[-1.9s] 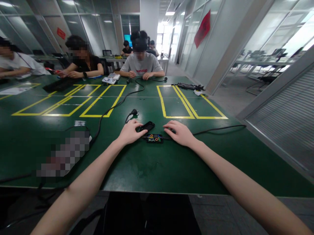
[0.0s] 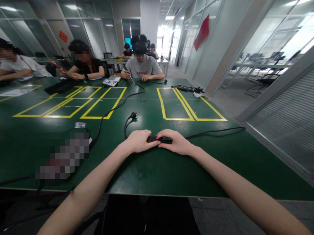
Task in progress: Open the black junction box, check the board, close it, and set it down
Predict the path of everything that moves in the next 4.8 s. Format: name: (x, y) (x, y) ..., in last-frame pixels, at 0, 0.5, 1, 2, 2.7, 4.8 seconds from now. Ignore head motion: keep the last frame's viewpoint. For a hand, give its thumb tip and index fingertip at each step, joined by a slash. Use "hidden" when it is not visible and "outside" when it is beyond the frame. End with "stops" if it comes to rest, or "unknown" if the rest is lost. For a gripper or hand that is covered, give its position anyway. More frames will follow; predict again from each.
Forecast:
black junction box with power cord: (156, 141) (156, 143) (164, 139) (165, 129) (218, 112) hidden
black junction box lid: (156, 138) (156, 141) (163, 137) (165, 127) (218, 111) hidden
left hand: (159, 143)/(149, 142) (161, 150)/(151, 142) (153, 137)/(164, 129) (155, 136)/(159, 121) (154, 139)/(158, 138) (156, 140)/(159, 140)
right hand: (158, 146)/(157, 141) (160, 144)/(156, 141) (164, 131)/(163, 131) (165, 133)/(163, 128) (216, 115)/(219, 113) unknown

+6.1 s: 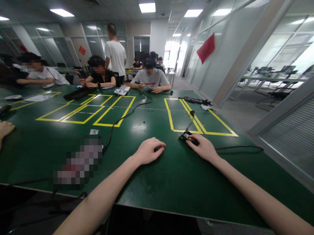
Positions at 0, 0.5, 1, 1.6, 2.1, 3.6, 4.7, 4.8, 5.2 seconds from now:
black junction box with power cord: (186, 138) (167, 160) (166, 160) (167, 160) (168, 160) (168, 161) (167, 158) (166, 155) (166, 152)
black junction box lid: (183, 138) (168, 147) stops
green circuit board: (186, 136) (167, 158) (166, 158) (167, 159) (167, 159) (168, 159) (167, 157) (167, 154) (166, 151)
left hand: (163, 149)/(166, 148) (162, 161)/(162, 157) (160, 162)/(159, 157) (161, 163)/(159, 159) (160, 162)/(159, 159) (156, 160)/(157, 158) (157, 156)/(155, 158) (157, 155)/(154, 156) (156, 150)/(154, 153)
right hand: (187, 141)/(187, 139) (171, 166)/(165, 154) (173, 158)/(167, 155) (174, 160)/(169, 157) (176, 155)/(170, 156) (178, 160)/(176, 159) (176, 159)/(181, 161) (176, 158)/(180, 160) (176, 153)/(176, 156)

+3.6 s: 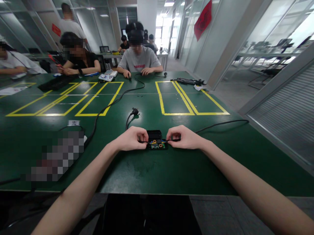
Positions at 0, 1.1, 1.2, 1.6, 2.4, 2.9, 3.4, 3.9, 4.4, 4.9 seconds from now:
black junction box with power cord: (158, 146) (157, 143) (156, 140) (157, 137) (156, 138) (156, 138) (157, 138) stops
green circuit board: (158, 144) (157, 142) (156, 139) (157, 136) (156, 136) (156, 136) hidden hidden hidden hidden
left hand: (146, 146)/(146, 144) (147, 142)/(144, 144) (147, 141)/(144, 143) (146, 136)/(144, 139) (149, 131)/(149, 127) (147, 132)/(151, 128) (150, 132)/(150, 132) (153, 135)/(153, 132) (158, 140)/(152, 138) (159, 142)/(161, 128)
right hand: (168, 143)/(167, 143) (166, 143)/(171, 144) (166, 142)/(170, 144) (166, 137)/(167, 140) (162, 128)/(160, 126) (163, 129)/(162, 128) (163, 133)/(163, 133) (162, 137)/(160, 135) (160, 141)/(158, 136) (162, 129)/(159, 131)

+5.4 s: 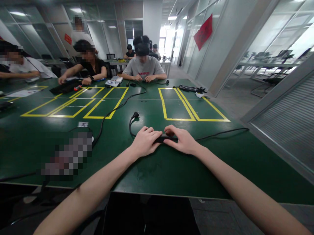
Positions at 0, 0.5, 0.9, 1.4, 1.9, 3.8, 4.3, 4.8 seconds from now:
black junction box with power cord: (164, 139) (164, 140) (175, 123) (222, 116) (213, 120) (202, 125) (157, 154) (157, 146)
black junction box lid: (164, 136) (164, 138) (174, 121) (222, 114) (213, 119) (198, 125) (149, 143) (156, 129)
green circuit board: hidden hidden hidden hidden hidden (206, 122) (158, 147) (160, 140)
left hand: (161, 143)/(163, 135) (161, 144)/(160, 138) (159, 138)/(164, 127) (158, 140)/(163, 134) (157, 140)/(160, 135) (157, 140)/(159, 138) (159, 153)/(158, 142) (157, 146)/(156, 138)
right hand: (164, 139)/(163, 135) (164, 147)/(165, 141) (174, 127)/(178, 125) (220, 118)/(224, 116) (213, 123)/(216, 120) (200, 126)/(202, 123) (158, 152)/(153, 145) (166, 141)/(167, 143)

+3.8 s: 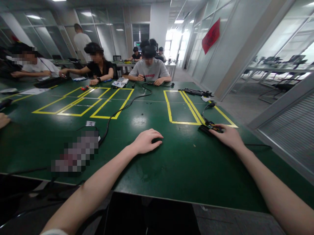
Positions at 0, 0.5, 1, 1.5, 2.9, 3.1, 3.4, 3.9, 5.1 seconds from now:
black junction box with power cord: (208, 130) (164, 157) (164, 149) (164, 149) (164, 149) (164, 149) (164, 149) (164, 145) (162, 145)
black junction box lid: (204, 130) (157, 146) (164, 131) stops
green circuit board: (212, 127) (163, 150) (165, 143) (162, 142) (160, 139) (161, 138) (163, 140) (163, 144) (161, 144)
left hand: (161, 142)/(163, 140) (164, 156)/(162, 144) (161, 148)/(161, 141) (161, 146)/(162, 138) (149, 140)/(151, 139) (150, 139)/(151, 139) (151, 141)/(152, 140) (151, 146)/(152, 146) (150, 144)/(152, 145)
right hand: (205, 130)/(208, 128) (162, 155)/(158, 147) (171, 144)/(172, 146) (167, 140)/(168, 143) (166, 140)/(165, 142) (167, 138)/(166, 139) (169, 139)/(168, 140) (168, 143)/(168, 145) (169, 145)/(170, 148)

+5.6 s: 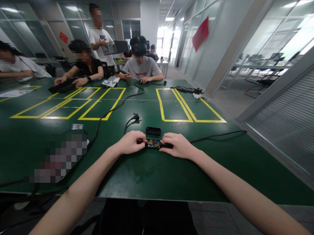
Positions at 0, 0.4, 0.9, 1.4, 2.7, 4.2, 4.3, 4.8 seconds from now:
black junction box lid: (154, 131) (154, 131) (154, 129) (154, 131) (154, 133) (153, 138) (153, 139) (155, 139)
left hand: (143, 144)/(144, 146) (145, 139)/(146, 141) (148, 134)/(150, 127) (149, 135)/(150, 135) (147, 133)/(149, 130) (152, 145)/(153, 138) stops
right hand: (160, 150)/(162, 147) (160, 143)/(159, 140) (160, 135)/(157, 131) (162, 135)/(158, 133) (162, 136)/(159, 131) (160, 143)/(158, 139) (160, 143)/(157, 140) (157, 147)/(155, 140)

